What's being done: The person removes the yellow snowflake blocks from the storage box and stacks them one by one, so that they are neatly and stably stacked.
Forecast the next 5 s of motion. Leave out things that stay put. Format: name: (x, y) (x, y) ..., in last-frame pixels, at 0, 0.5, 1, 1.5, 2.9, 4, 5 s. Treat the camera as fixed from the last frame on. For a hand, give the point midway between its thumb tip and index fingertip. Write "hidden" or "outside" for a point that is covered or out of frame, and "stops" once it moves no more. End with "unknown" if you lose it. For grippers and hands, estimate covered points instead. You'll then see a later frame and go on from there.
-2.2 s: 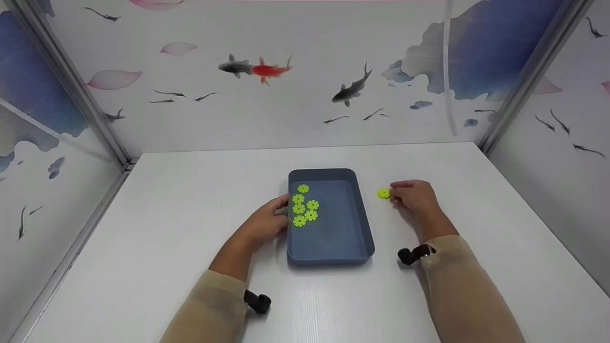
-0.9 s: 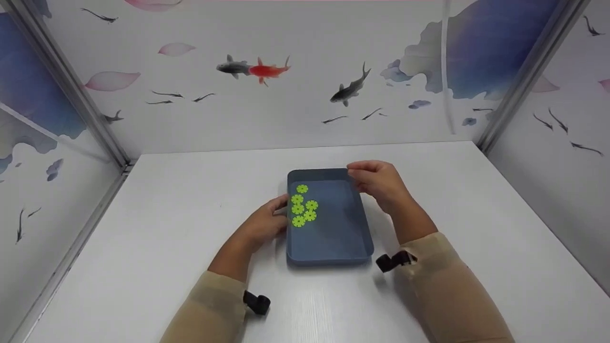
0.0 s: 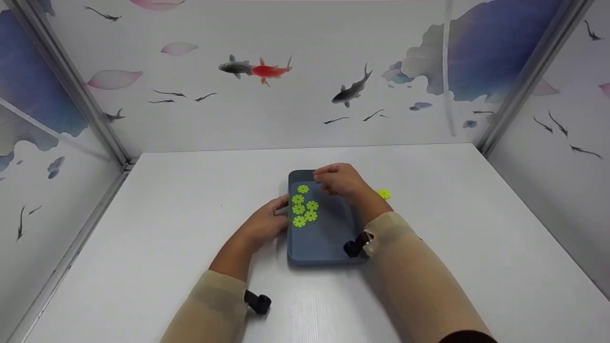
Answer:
yellow snowflake block: (313, 206) (313, 206) (313, 206) (312, 205) (311, 184) (368, 176) (385, 191)
right hand: (319, 177) (313, 190) (315, 201) (316, 205) (317, 182) (375, 173) (395, 189)

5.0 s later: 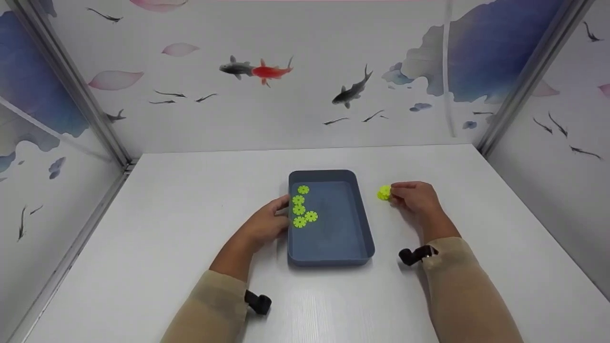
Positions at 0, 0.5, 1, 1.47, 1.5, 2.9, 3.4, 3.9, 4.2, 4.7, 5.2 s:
right hand: (395, 190) (394, 190) (394, 191) (395, 190) (395, 190) (320, 174) (311, 191) (314, 207) (316, 212) stops

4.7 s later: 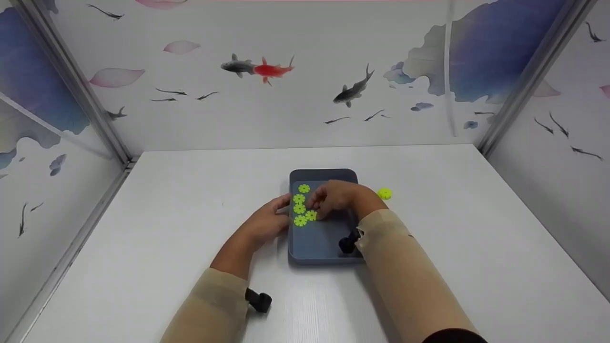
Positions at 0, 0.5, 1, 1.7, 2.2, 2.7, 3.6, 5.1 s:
yellow snowflake block: (311, 215) (311, 216) (311, 214) (311, 207) (314, 181) (342, 166) (381, 177) (386, 191)
right hand: (318, 214) (319, 215) (320, 215) (316, 202) (321, 178) (350, 164) (389, 176) (396, 189)

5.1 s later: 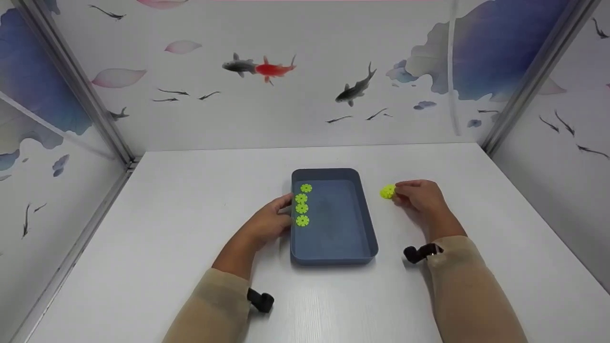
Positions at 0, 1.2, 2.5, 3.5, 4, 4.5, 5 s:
right hand: (399, 189) (400, 189) (334, 171) (311, 181) (313, 186) stops

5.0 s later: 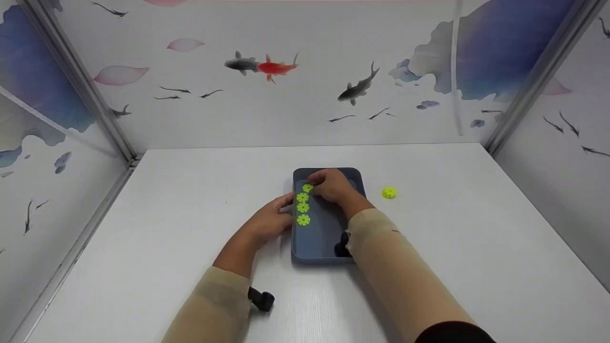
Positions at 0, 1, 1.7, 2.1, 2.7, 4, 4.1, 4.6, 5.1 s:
yellow snowflake block: (308, 188) (310, 188) (310, 188) (311, 187) (311, 177) (383, 167) (387, 169) (393, 180) (393, 187)
right hand: (314, 187) (314, 190) (316, 190) (318, 186) (318, 176) (389, 167) (392, 168) (400, 179) (402, 185)

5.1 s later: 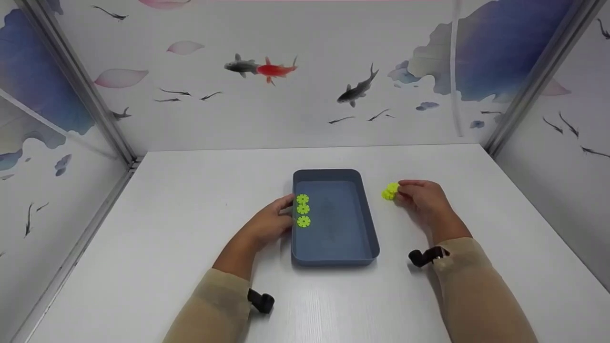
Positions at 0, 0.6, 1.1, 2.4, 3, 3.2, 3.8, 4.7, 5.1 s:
right hand: (402, 186) (401, 190) (401, 190) (390, 176) (339, 166) (325, 165) (310, 174) (308, 196) (308, 197)

